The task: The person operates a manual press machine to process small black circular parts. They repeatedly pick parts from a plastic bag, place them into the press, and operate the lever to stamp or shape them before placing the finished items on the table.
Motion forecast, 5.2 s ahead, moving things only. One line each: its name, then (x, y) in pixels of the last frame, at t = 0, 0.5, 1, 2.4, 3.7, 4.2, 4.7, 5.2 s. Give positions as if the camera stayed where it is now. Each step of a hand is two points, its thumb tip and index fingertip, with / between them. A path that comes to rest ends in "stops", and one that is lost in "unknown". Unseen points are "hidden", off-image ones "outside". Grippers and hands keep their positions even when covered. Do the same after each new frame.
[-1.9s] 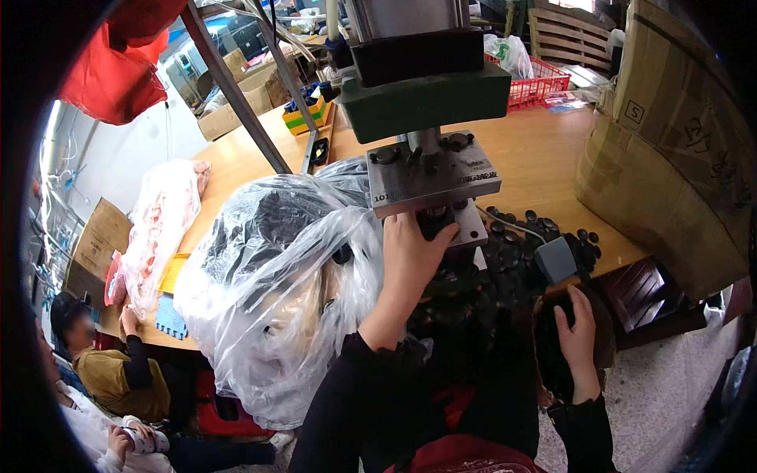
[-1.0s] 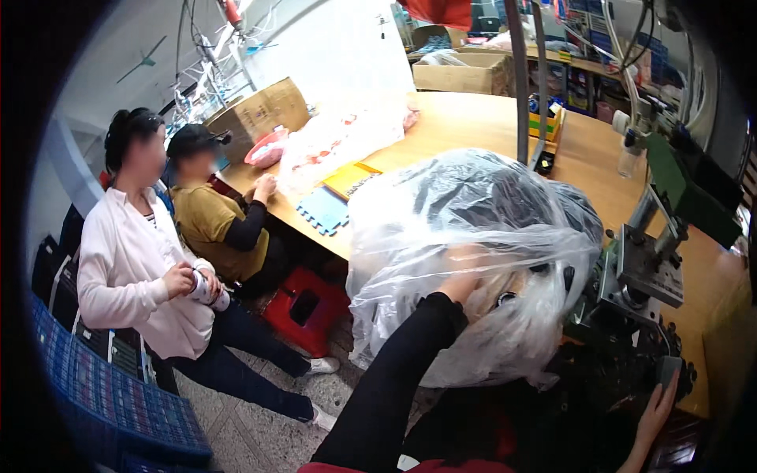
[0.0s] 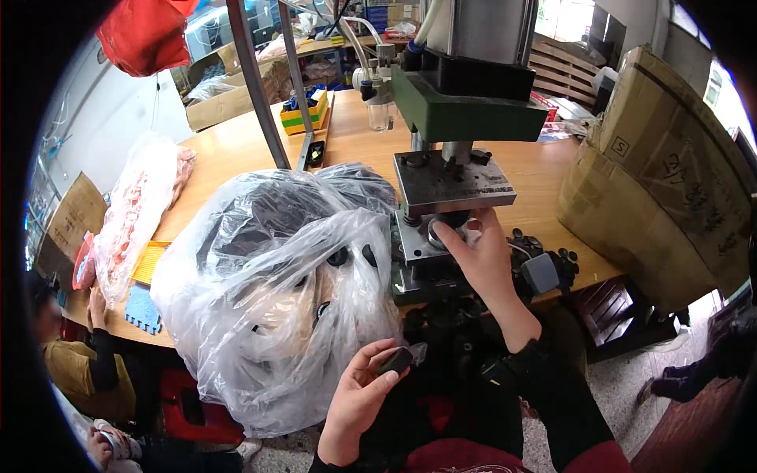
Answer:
black round cap: (451, 221) (527, 298) hidden hidden hidden hidden hidden hidden
black round cap: (396, 362) (393, 290) (442, 226) (447, 225) hidden hidden hidden hidden
black round cap: hidden hidden hidden (358, 295) (428, 231) (435, 230) (435, 230) (447, 229)
black round cap: hidden hidden hidden hidden hidden hidden (328, 260) (398, 249)
left hand: (392, 371)/(389, 342) (407, 314)/(384, 273) (455, 237)/(437, 208) (372, 317)/(359, 268) (443, 240)/(430, 208) (345, 266)/(340, 261) (339, 267)/(321, 244) (417, 267)/(396, 226)
right hand: (438, 226)/(459, 211) (514, 304)/(534, 284) (557, 338)/(570, 322) (432, 224)/(456, 208) (555, 322)/(566, 306) (527, 276)/(537, 261) (501, 288)/(510, 260) (445, 242)/(469, 217)

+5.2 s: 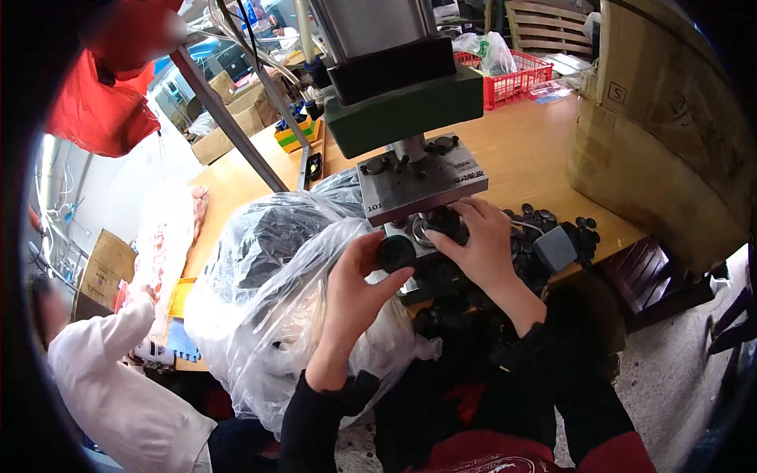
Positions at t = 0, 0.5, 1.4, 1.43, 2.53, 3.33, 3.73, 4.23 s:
black round cap: (395, 253) (423, 228) (439, 221) (439, 221) hidden hidden hidden hidden
black round cap: hidden hidden hidden hidden (425, 226) (432, 232) (432, 232) (461, 233)
black round cap: hidden hidden hidden hidden hidden (342, 284) (345, 300) (371, 289)
left hand: (406, 273)/(381, 235) (441, 236)/(414, 210) (318, 272)/(315, 258) (316, 274)/(311, 259) (441, 236)/(417, 210) (339, 290)/(337, 269) (363, 305)/(344, 276) (395, 297)/(372, 258)
right hand: (438, 240)/(459, 209) (578, 304)/(601, 274) (551, 283)/(555, 259) (549, 283)/(552, 258) (582, 320)/(600, 301) (546, 254)/(551, 235) (472, 257)/(483, 222) (460, 245)/(476, 208)

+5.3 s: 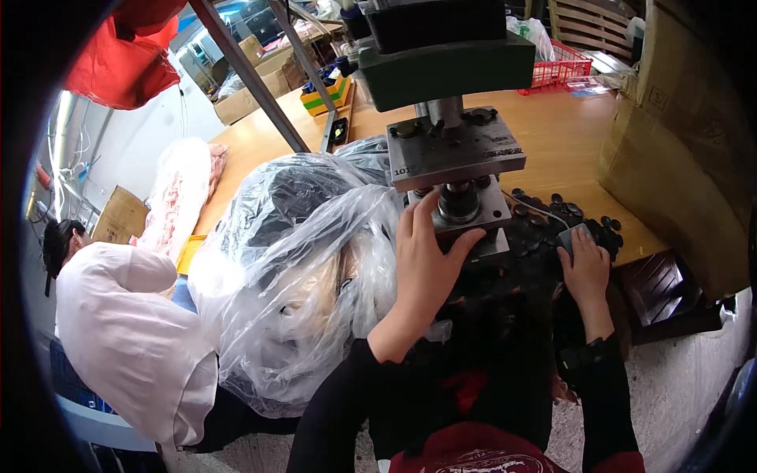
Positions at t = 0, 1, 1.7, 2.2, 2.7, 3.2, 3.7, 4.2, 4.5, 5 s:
black round cap: hidden (371, 266) (449, 200) (460, 201) (460, 201) (464, 206) hidden hidden hidden hidden
black round cap: hidden hidden hidden hidden (340, 247) (416, 235) (456, 197) stops
left hand: (469, 228)/(438, 206) (384, 284)/(364, 237) (466, 211)/(443, 184) (328, 246)/(326, 234) (348, 257)/(342, 234) (429, 258)/(409, 211) (472, 210)/(451, 179) (423, 286)/(409, 251) (362, 331)/(357, 314) (378, 344)/(377, 329)
right hand: (564, 249)/(578, 231) (455, 208)/(475, 173) (595, 300)/(611, 276) (571, 252)/(580, 234) (510, 245)/(526, 209) (459, 227)/(479, 187) (587, 331)/(611, 307) (537, 264)/(544, 234) (560, 244)/(577, 226) (565, 254)/(579, 232)

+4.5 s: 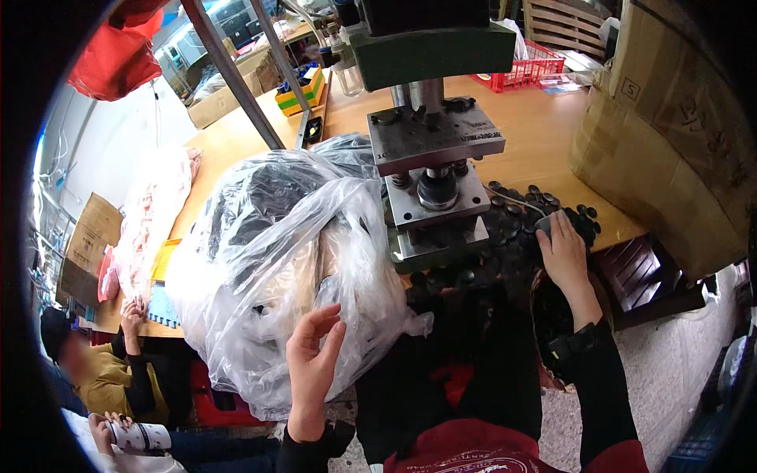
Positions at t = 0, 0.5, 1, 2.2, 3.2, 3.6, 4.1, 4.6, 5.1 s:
left hand: (343, 328)/(337, 311) (361, 339)/(358, 324) (336, 276)/(334, 253) (374, 85)/(378, 81) (406, 79)/(393, 57) (410, 74)/(396, 50) (414, 74)/(402, 48) (405, 75)/(411, 65) (411, 75)/(416, 72)
right hand: (536, 232)/(551, 215) (541, 242)/(554, 221) (556, 271)/(561, 254) (593, 316)/(590, 304) (583, 304)/(583, 291) (575, 298)/(575, 286) (572, 300)/(570, 289) (568, 306)/(565, 294) (569, 307)/(566, 297)

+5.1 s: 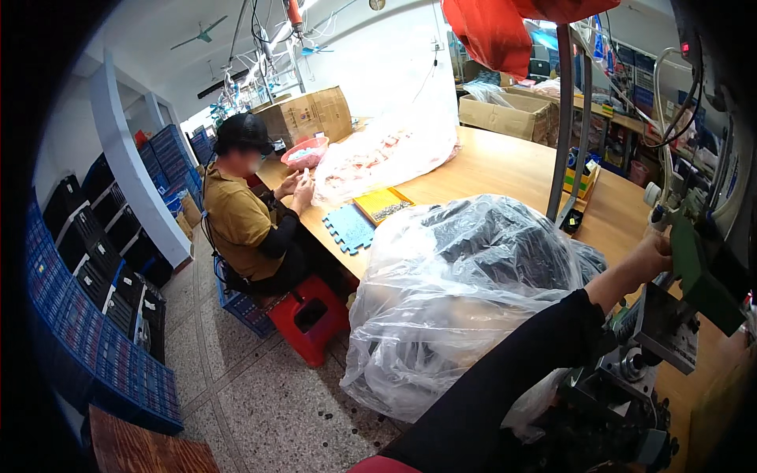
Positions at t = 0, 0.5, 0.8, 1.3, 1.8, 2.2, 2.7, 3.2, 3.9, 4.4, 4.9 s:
left hand: (681, 263)/(684, 262) (681, 264)/(688, 263) (679, 264)/(685, 261) (681, 262)/(686, 260) (673, 261)/(681, 260) (642, 245)/(638, 260) (656, 307)/(655, 300) (663, 275)/(653, 254) (665, 261)/(673, 259) (664, 262)/(674, 254) (665, 262)/(674, 253)
right hand: outside outside outside outside outside outside outside (675, 404)/(699, 376) (685, 306)/(686, 294) (681, 289)/(690, 279) (683, 301)/(685, 288)

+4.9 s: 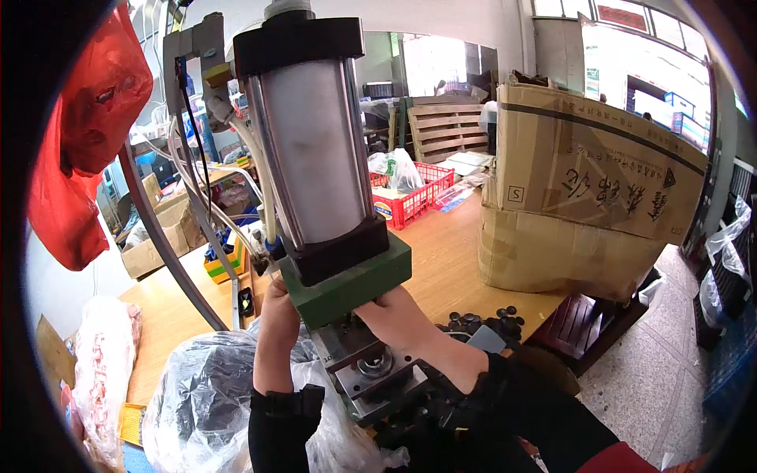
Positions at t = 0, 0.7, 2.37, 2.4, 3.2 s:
right hand: (345, 297)/(341, 283) (346, 294)/(343, 271) (345, 278)/(358, 264) (347, 278)/(359, 265) (347, 286)/(350, 269)

